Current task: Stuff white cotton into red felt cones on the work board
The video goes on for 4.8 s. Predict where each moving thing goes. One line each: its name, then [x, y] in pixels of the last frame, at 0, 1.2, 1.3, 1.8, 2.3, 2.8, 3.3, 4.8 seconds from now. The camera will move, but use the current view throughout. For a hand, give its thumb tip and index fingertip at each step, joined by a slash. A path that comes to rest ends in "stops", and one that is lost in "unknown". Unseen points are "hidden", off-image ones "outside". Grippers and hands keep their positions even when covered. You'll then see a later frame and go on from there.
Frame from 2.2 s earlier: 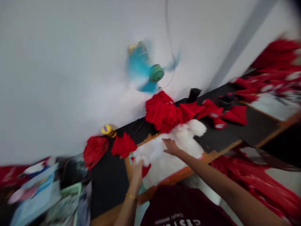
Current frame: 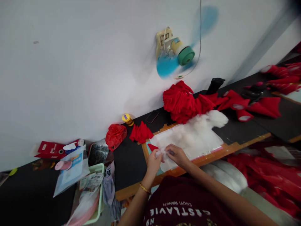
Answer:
white cotton wad: [162, 154] [163, 150] [165, 150] [167, 151] [168, 152] [168, 153] [168, 152] [164, 151]
left hand: [164, 154]/[161, 151] [159, 148]/[161, 146] [163, 150]/[163, 147] [164, 152]/[162, 150] [169, 153]/[166, 151] [165, 153]/[166, 153] [163, 151]/[165, 154] [165, 147]/[164, 145]
right hand: [169, 153]/[166, 153] [166, 153]/[164, 147] [166, 154]/[163, 148] [169, 151]/[167, 147] [170, 154]/[168, 155] [168, 155]/[165, 151] [170, 154]/[167, 153] [167, 157]/[162, 144]

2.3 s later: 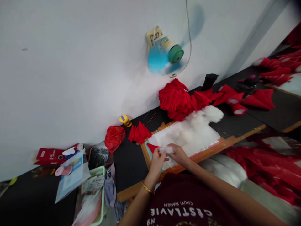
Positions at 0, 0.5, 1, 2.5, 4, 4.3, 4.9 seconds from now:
left hand: [166, 152]/[163, 149] [162, 151]/[163, 152] [160, 150]/[162, 153] [162, 146]/[161, 144] [164, 148]/[162, 147] [164, 149]/[164, 148] [163, 147]/[162, 148]
right hand: [167, 153]/[165, 154] [166, 154]/[163, 150] [168, 152]/[165, 152] [165, 155]/[159, 143] [166, 148]/[164, 145] stops

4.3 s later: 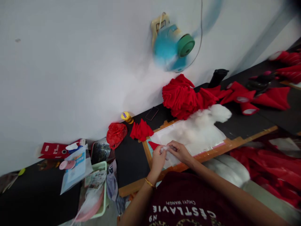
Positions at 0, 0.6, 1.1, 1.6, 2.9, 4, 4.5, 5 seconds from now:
white cotton wad: [165, 150] [164, 149] [165, 150] [166, 148] [165, 151] [164, 152] [168, 155] [168, 157]
right hand: [168, 148]/[167, 148] [169, 147]/[167, 148] [170, 145]/[168, 146] [170, 144]/[168, 144] [169, 151]/[167, 149] [173, 145]/[171, 142] [172, 149]/[172, 149] [176, 167]/[167, 156]

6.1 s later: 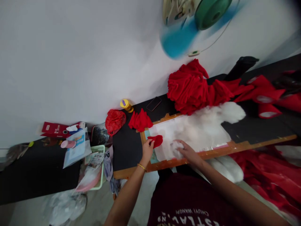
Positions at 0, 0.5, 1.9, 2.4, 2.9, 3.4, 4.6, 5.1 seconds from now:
red felt cone: [156, 141] [155, 141] [164, 151] [158, 151] [158, 154] [147, 154] [118, 170] [124, 176]
white cotton wad: [176, 148] [167, 139] [167, 139] [167, 139] [167, 139] [167, 139] hidden hidden
small white cotton tuft: hidden hidden [188, 133] [176, 152] [173, 158] hidden hidden hidden
left hand: [153, 141]/[155, 141] [150, 142]/[152, 141] [164, 141]/[164, 143] [172, 156]/[171, 154] [160, 154]/[160, 151] [159, 152]/[162, 152] [127, 142]/[131, 142] [133, 145]/[135, 140]
right hand: [176, 148]/[173, 142] [167, 147]/[165, 135] [192, 137]/[186, 133] [179, 151]/[176, 152] [175, 160]/[173, 159] [159, 157]/[155, 159] unknown

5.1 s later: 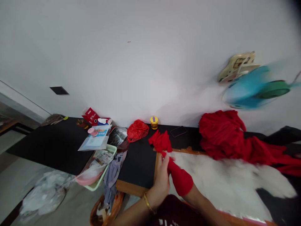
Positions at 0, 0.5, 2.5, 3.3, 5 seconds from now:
red felt cone: [178, 176] [177, 177] [169, 178] hidden [177, 172]
left hand: [170, 156]/[168, 154] [174, 154]/[170, 153] [162, 158]/[162, 160] unknown

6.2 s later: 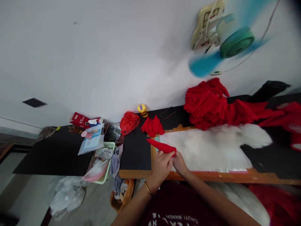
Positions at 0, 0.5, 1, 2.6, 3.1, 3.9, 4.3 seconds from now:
red felt cone: [163, 148] [169, 149] [161, 149] [164, 153] [166, 154] [158, 150] [158, 150]
left hand: [172, 160]/[175, 152] [170, 163]/[165, 149] [164, 143]/[155, 138] [159, 141]/[157, 139] [163, 143]/[155, 139] [148, 139]/[153, 140] unknown
right hand: [165, 156]/[164, 155] [169, 148]/[169, 149] [162, 148]/[161, 150] [159, 149]/[154, 144] unknown

